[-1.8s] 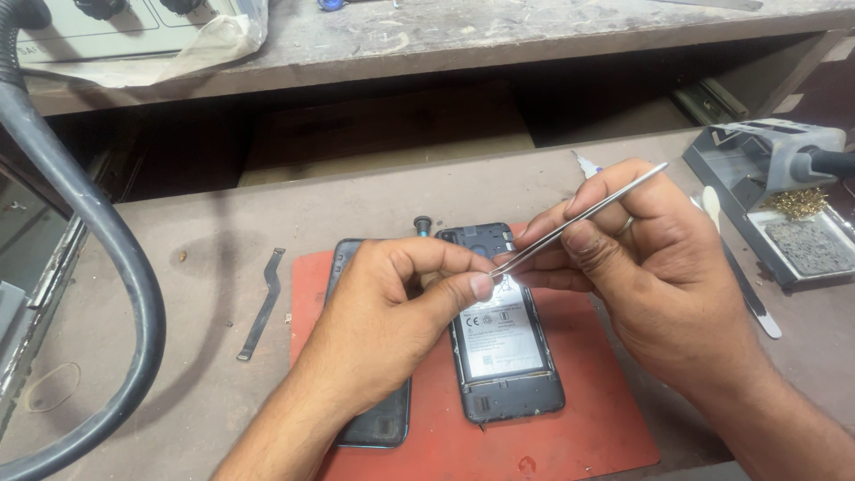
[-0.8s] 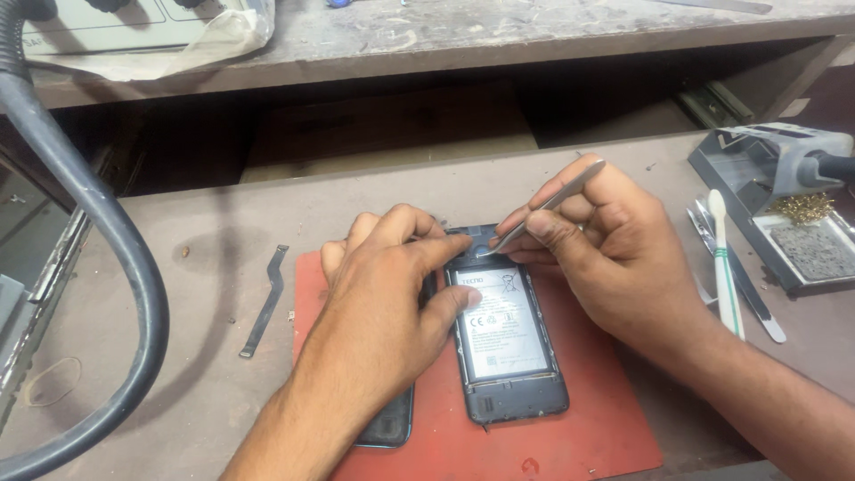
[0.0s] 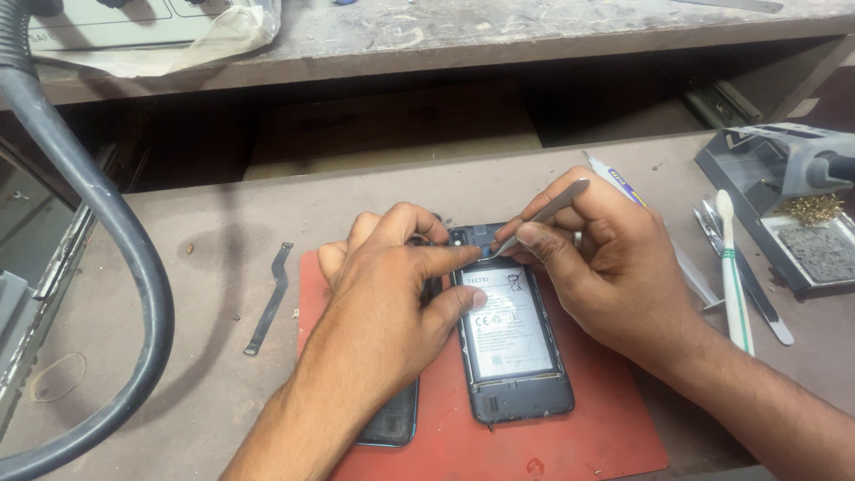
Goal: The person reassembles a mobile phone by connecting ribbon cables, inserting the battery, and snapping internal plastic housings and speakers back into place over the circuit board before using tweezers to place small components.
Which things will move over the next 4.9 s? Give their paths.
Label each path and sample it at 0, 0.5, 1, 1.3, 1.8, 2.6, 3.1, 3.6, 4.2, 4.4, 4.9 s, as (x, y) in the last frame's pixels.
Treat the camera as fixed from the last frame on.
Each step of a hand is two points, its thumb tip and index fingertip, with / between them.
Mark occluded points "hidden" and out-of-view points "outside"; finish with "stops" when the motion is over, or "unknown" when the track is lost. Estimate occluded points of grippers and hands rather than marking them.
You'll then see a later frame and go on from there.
curved metal tweezers: (541, 216) (542, 215) (558, 207) (555, 209) (521, 220) (423, 287) (423, 292) (470, 252) (579, 206) stops
left hand: (482, 304)/(478, 260) (480, 306)/(479, 269) (483, 306)/(482, 263) (477, 310)/(478, 259) (417, 266)/(432, 250) (379, 321)/(390, 313) (379, 320)/(390, 312) (398, 293)/(417, 275) (487, 268)/(488, 256) (488, 265)/(489, 253) (483, 268)/(482, 258)
right hand: (527, 230)/(531, 229) (530, 231)/(528, 226) (551, 216)/(547, 203) (550, 216)/(543, 207) (508, 238)/(502, 223) (421, 299)/(418, 299) (420, 301)/(417, 304) (462, 266)/(455, 258) (578, 211)/(570, 200) stops

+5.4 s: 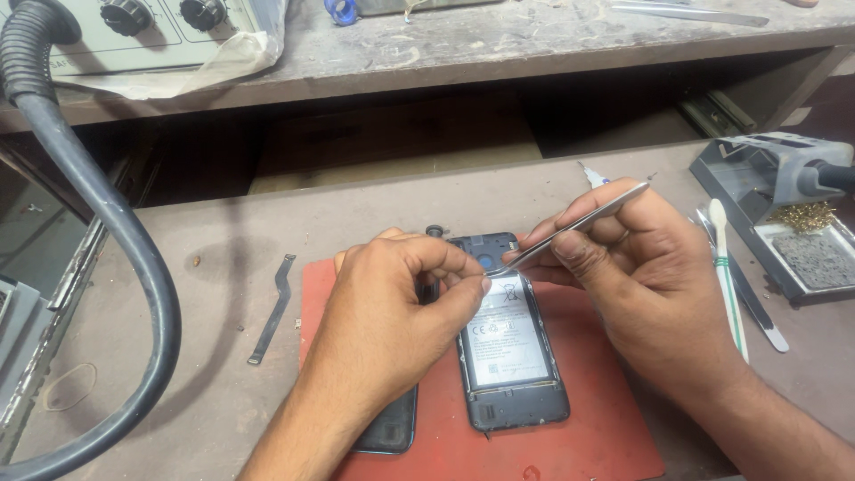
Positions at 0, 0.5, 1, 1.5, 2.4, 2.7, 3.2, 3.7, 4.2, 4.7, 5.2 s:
curved metal tweezers: (572, 227) (573, 228) (591, 220) (590, 226) (598, 226) (599, 223) (595, 222) (479, 269) (413, 290) (403, 294) (448, 275)
left hand: (477, 287)/(473, 277) (480, 292)/(475, 277) (500, 310)/(498, 255) (506, 316)/(516, 263) (504, 315)/(517, 271) (506, 314)/(508, 267) (491, 297)/(497, 257) (378, 309)/(389, 294) (364, 307)/(376, 294) (365, 310)/(373, 300) (383, 308)/(396, 291)
right hand: (568, 233)/(559, 225) (566, 235)/(559, 227) (585, 224)/(576, 216) (582, 231)/(577, 228) (587, 232)/(583, 225) (587, 228)/(584, 219) (582, 225)/(579, 217) (467, 288)/(463, 276) (410, 299)/(412, 295) (398, 305)/(404, 300) (440, 287)/(439, 282)

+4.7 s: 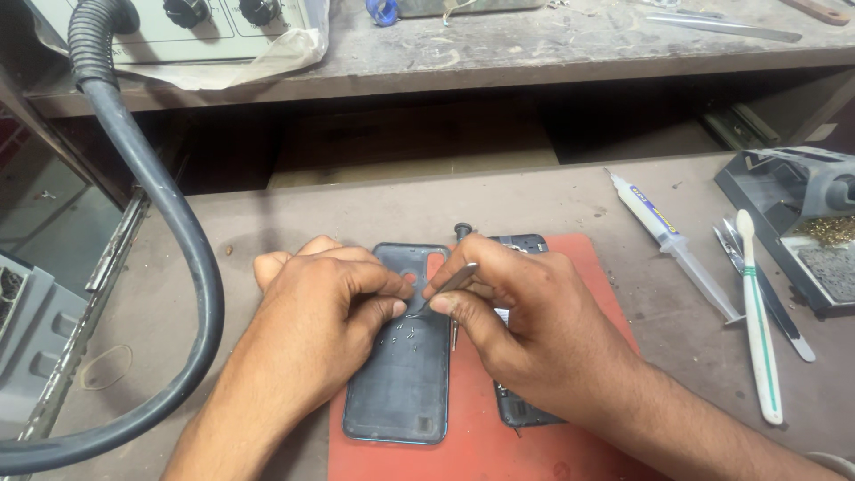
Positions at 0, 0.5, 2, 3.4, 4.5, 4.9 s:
curved metal tweezers: (445, 289) (490, 272) (664, 244) (577, 231) (552, 240) (550, 242)
left hand: (401, 304)/(409, 294) (420, 302)/(432, 286) (543, 283)/(546, 281) (484, 278)/(490, 258) (498, 305)/(493, 267) (499, 308)/(493, 271)
right hand: (440, 300)/(446, 295) (483, 284)/(482, 278) (654, 252)/(648, 241) (572, 235)/(573, 234) (540, 250)/(548, 251) (536, 252)/(545, 252)

